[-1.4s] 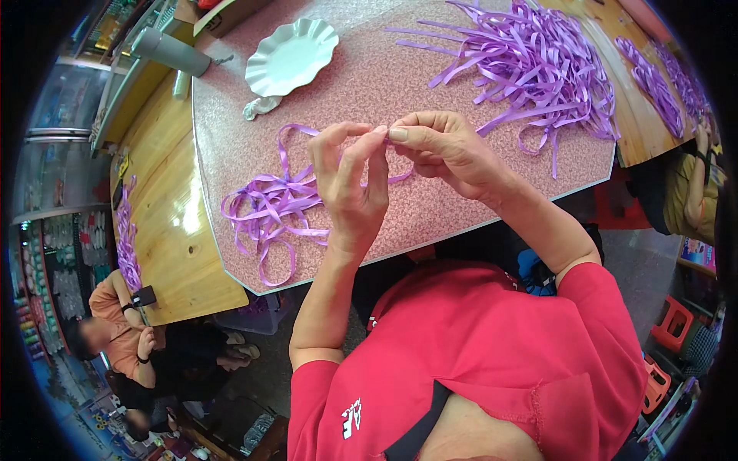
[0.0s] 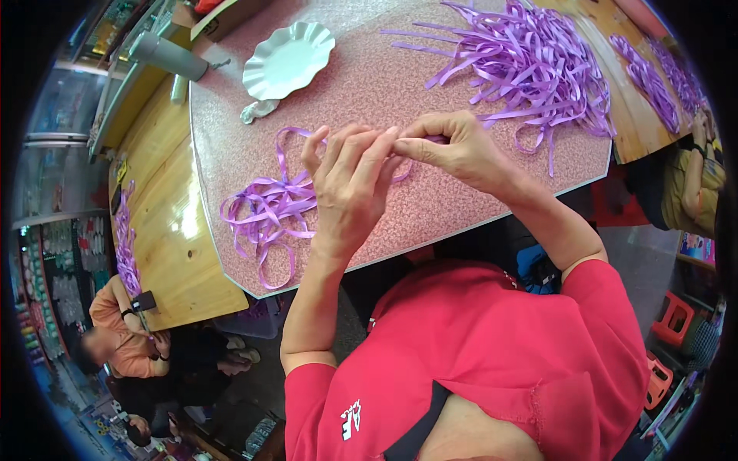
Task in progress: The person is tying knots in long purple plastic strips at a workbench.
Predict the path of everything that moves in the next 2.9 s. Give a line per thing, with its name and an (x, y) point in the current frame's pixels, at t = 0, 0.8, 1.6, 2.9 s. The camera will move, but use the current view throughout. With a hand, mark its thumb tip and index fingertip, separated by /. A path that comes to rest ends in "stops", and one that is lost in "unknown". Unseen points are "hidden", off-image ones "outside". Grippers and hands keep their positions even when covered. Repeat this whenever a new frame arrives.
purple plastic strip: (394, 152) (365, 180) (369, 148) (369, 148)
left hand: (392, 155)/(389, 134) (321, 204)/(311, 192) (418, 180)/(418, 165) (423, 177)/(422, 179)
right hand: (401, 146)/(395, 146) (428, 156)/(419, 141) (432, 173)/(427, 162) (441, 176)/(433, 158)

